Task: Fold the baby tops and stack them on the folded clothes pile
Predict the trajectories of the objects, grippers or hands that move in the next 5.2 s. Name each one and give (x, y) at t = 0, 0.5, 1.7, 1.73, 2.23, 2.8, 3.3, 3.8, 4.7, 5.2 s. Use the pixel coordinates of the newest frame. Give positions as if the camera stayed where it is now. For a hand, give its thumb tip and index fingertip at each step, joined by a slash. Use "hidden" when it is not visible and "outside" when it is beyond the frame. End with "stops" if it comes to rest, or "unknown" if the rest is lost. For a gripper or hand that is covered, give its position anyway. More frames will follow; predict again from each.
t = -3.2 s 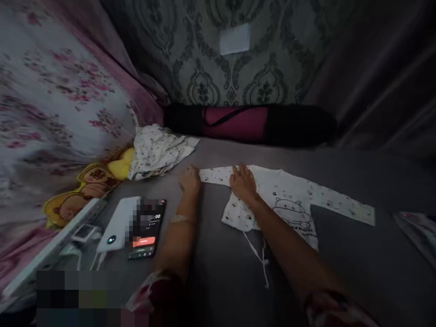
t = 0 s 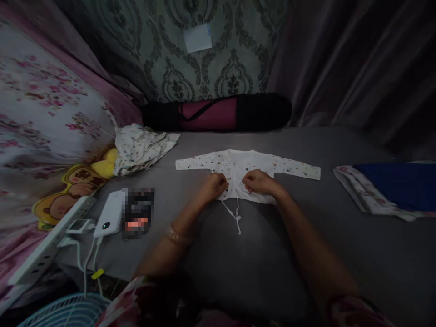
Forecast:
left hand: (228, 184)/(227, 185) (230, 193)/(226, 190) (243, 182)/(245, 187) (243, 182)/(245, 186) (248, 195)/(251, 194) (229, 162)/(238, 157) (234, 159)/(238, 157) (234, 161)/(239, 159) (228, 173)/(228, 174) (213, 216)/(211, 221)
right hand: (243, 181)/(243, 187) (237, 193)/(238, 186) (244, 173)/(240, 175) (244, 174)/(240, 176) (242, 175)/(238, 173) (244, 172)/(244, 175) (245, 171)/(243, 175) (234, 187)/(233, 186) (242, 189)/(243, 191) (249, 188)/(246, 183)

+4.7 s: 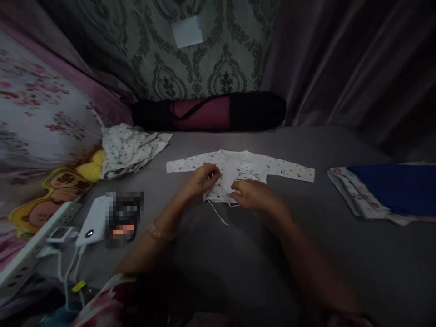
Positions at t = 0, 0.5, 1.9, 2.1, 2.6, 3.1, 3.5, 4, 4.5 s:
left hand: (219, 176)/(219, 177) (201, 222)/(200, 228) (205, 199)/(205, 196) (203, 198)/(206, 194) (203, 198)/(208, 198) (198, 202)/(206, 201) (210, 192)/(213, 193) (229, 194)/(225, 196) (227, 197)/(231, 193)
right hand: (232, 194)/(234, 195) (239, 192)/(237, 186) (259, 191)/(265, 195) (259, 195)/(263, 193) (262, 203)/(256, 201) (269, 206)/(258, 205) (258, 191)/(255, 186) (244, 194)/(246, 179) (242, 197)/(236, 190)

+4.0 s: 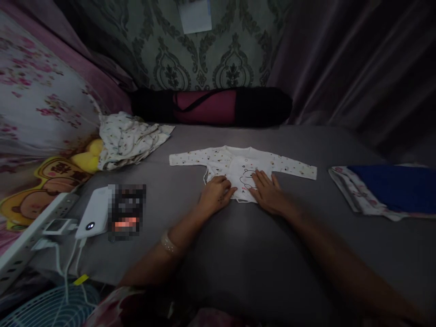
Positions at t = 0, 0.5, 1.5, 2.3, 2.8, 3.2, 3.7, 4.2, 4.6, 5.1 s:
left hand: (235, 188)/(231, 190) (233, 192)/(237, 188) (234, 193)/(238, 191) (233, 194)/(237, 194) (207, 175)/(202, 176) (201, 175)/(202, 177) (206, 149)/(208, 150) (206, 175)/(210, 171) (210, 184)/(207, 179) (210, 185)/(207, 180)
right hand: (250, 189)/(251, 175) (249, 192)/(242, 185) (228, 151)/(232, 154) (216, 160)/(216, 152) (219, 173)/(216, 171) (231, 163)/(229, 163) (220, 176)/(214, 175) (220, 179)/(216, 176) (221, 153)/(220, 150) (216, 176)/(217, 169)

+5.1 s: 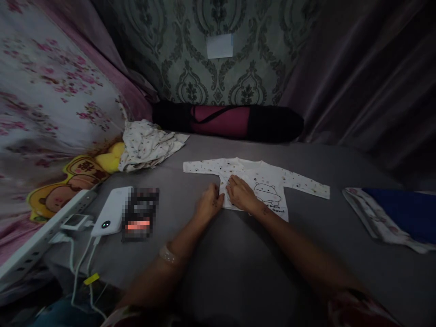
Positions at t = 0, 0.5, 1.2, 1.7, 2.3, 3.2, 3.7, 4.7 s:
left hand: (222, 195)/(219, 190) (218, 198)/(217, 191) (217, 199)/(216, 194) (230, 206)/(239, 199) (248, 222)/(255, 219) (248, 200)/(247, 203) (249, 187)/(251, 182) (286, 217)/(286, 204)
right hand: (228, 187)/(229, 180) (224, 189)/(226, 179) (219, 232)/(216, 212) (261, 195)/(263, 184) (251, 236)/(249, 212) (270, 226)/(268, 206) (276, 217)/(268, 209) (321, 184)/(321, 184)

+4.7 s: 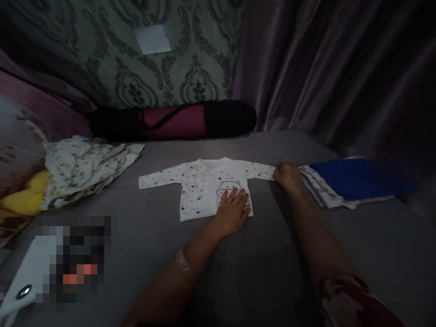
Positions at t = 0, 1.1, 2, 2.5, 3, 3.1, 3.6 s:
left hand: (249, 209)/(249, 195) (213, 175)/(209, 170) (246, 175)/(244, 163) (234, 171)/(233, 160) (208, 168)/(207, 164) stops
right hand: (277, 168)/(278, 168) (276, 151)/(273, 152) (260, 144)/(259, 145) (248, 147)/(246, 147) (222, 156)/(220, 155) (220, 159)/(216, 157) (257, 151)/(253, 148)

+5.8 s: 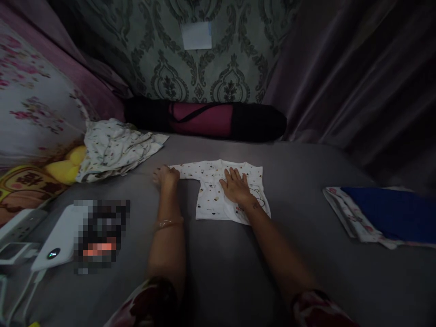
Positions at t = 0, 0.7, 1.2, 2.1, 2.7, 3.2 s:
left hand: (174, 170)/(167, 170) (170, 171)/(168, 171) (177, 147)/(176, 149) (205, 159)/(206, 157) (212, 175)/(216, 165) (222, 175)/(220, 166)
right hand: (221, 180)/(226, 170) (215, 178)/(221, 168) (210, 183)/(212, 173) (238, 166)/(238, 164) (251, 173)/(252, 164) (226, 175)/(235, 166)

